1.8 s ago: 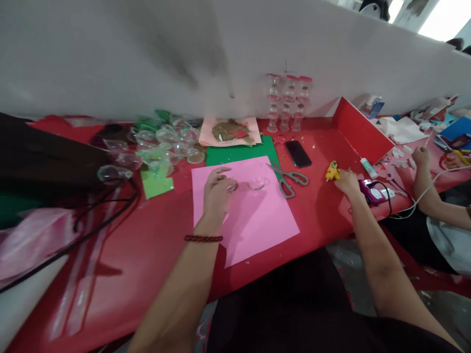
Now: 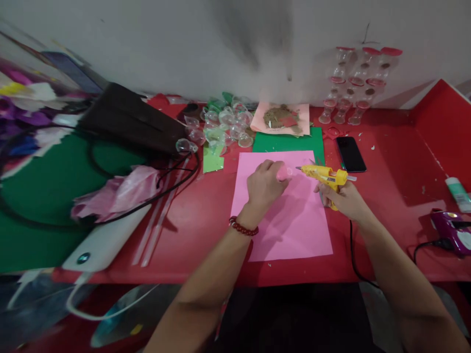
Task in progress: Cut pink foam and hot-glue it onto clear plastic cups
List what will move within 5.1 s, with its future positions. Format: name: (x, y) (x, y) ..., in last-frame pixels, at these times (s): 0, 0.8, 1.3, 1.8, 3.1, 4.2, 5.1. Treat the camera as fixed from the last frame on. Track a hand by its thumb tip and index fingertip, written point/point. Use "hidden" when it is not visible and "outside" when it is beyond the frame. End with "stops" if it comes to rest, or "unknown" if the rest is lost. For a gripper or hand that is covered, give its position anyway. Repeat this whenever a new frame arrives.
left hand: (288, 179)/(284, 167) (295, 179)/(291, 163) (295, 179)/(291, 162) (295, 178)/(290, 162) (295, 177)/(289, 161) (297, 180)/(293, 164) (295, 176)/(288, 161)

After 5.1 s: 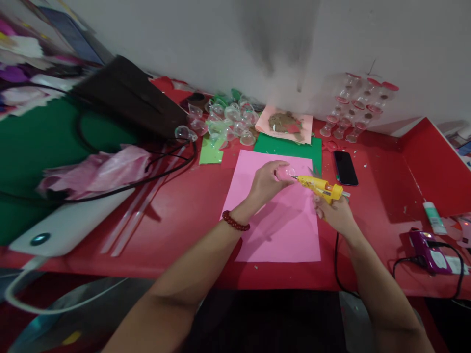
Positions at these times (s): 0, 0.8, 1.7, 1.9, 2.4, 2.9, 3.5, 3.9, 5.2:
yellow hot glue gun: (322, 188) (326, 186) (326, 186) (326, 186) (327, 186) (322, 189) (323, 188) (324, 187) (368, 212)
small clear plastic cup: (285, 174) (284, 173) (284, 173) (284, 173) (286, 176) (287, 177) (286, 176) (286, 176) (292, 190)
left hand: (293, 181)/(288, 166) (293, 182)/(288, 166) (292, 181)/(288, 166) (293, 182)/(288, 166) (295, 184)/(291, 167) (294, 184)/(292, 168) (294, 184)/(291, 168) (294, 185)/(291, 168) (292, 199)/(295, 183)
right hand: (311, 195)/(316, 202) (314, 193)/(319, 200) (314, 194)/(318, 199) (315, 193)/(319, 200) (316, 191)/(321, 202) (312, 196)/(317, 205) (313, 196)/(318, 202) (313, 197)/(317, 201) (360, 217)/(375, 212)

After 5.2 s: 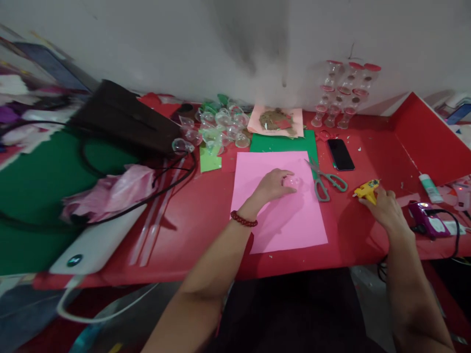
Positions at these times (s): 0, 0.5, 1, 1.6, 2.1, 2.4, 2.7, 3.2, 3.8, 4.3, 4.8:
small clear plastic cup: hidden (262, 160) (297, 170) (309, 168) (307, 169) (311, 164) (308, 166) (307, 168) (305, 166) (288, 159) (291, 157)
left hand: (294, 191)/(293, 176) (277, 157)/(273, 156) (307, 181)/(307, 158) (292, 172)/(293, 159) (293, 188)/(292, 177) (294, 183)/(296, 169) (295, 182)/(297, 168) (295, 182)/(296, 167) (294, 181)/(295, 167) (301, 179)/(297, 165) (293, 169)/(301, 166)
right hand: (360, 197)/(373, 191) (320, 172)/(320, 168) (301, 177)/(300, 184) (315, 165)/(311, 173) (307, 168)/(311, 172) (314, 165)/(316, 170) (310, 166)/(312, 173) (306, 170)/(313, 177) (302, 173)/(306, 176) (287, 187)/(298, 159) (285, 185)/(291, 167)

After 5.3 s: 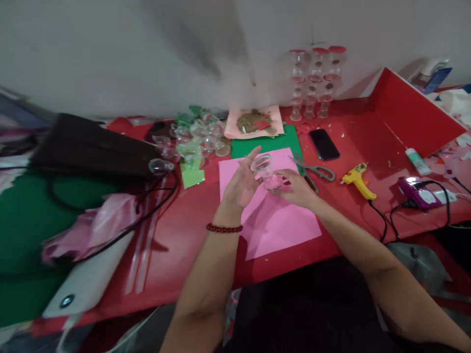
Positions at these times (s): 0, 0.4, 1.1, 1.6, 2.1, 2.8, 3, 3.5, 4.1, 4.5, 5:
small clear plastic cup: (272, 181) (271, 193) (271, 185) (283, 172) (281, 180) (284, 171) (280, 171) (283, 169) (271, 190) (267, 186) (267, 188)
small clear plastic cup: (261, 165) (269, 184) (269, 176) (270, 172) (271, 182) (270, 174) (268, 173) (272, 175) (271, 170) (274, 174) (274, 176)
left hand: (244, 155)/(264, 149) (240, 153)/(260, 151) (226, 148)/(257, 152) (270, 163)/(272, 160) (270, 169)/(269, 180) (265, 163)/(270, 168) (263, 158)/(270, 164) (289, 181)/(280, 161) (276, 172)/(279, 165) (273, 165)/(279, 168) (285, 180)/(285, 169)
right hand: (268, 192)/(269, 174) (269, 204)/(272, 172) (273, 187)/(260, 177) (277, 171)/(281, 155) (283, 168)/(282, 176) (292, 158)/(282, 160) (282, 168)/(283, 165) (283, 167)/(286, 166) (284, 169)/(281, 165) (284, 169)/(280, 173) (284, 174)/(283, 178)

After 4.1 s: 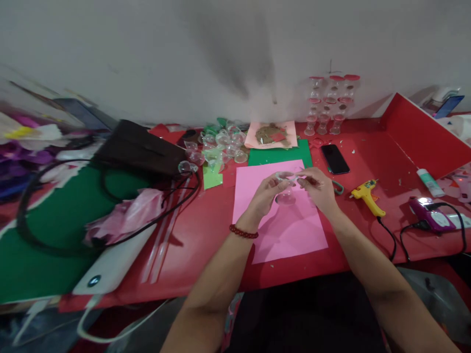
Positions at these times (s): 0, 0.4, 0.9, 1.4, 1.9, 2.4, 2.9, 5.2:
yellow hot glue gun: (366, 195) (366, 195) (366, 195) (366, 195) (366, 195) (366, 195) (366, 195) (319, 169)
small clear plastic cup: (285, 197) (281, 193) (281, 195) (286, 185) (283, 182) (284, 182) (283, 181) hidden
left hand: (291, 181)/(293, 175) (288, 175)/(292, 178) (297, 189)/(297, 179) (299, 192)/(297, 177) (294, 187)/(291, 168) (298, 192)/(285, 158) (295, 188)/(290, 170) unknown
right hand: (297, 179)/(295, 176) (297, 179)/(294, 182) (297, 183)/(295, 188) (304, 172)/(307, 182) (297, 176)/(297, 187) (295, 178)/(302, 190) (295, 176)/(299, 190) (307, 174)/(310, 180)

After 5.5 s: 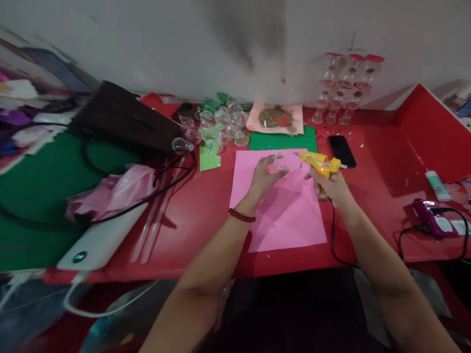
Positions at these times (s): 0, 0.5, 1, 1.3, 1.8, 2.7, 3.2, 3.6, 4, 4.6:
right hand: (309, 169)/(308, 178) (304, 176)/(308, 182) (303, 177)/(308, 184) (304, 176)/(310, 183) stops

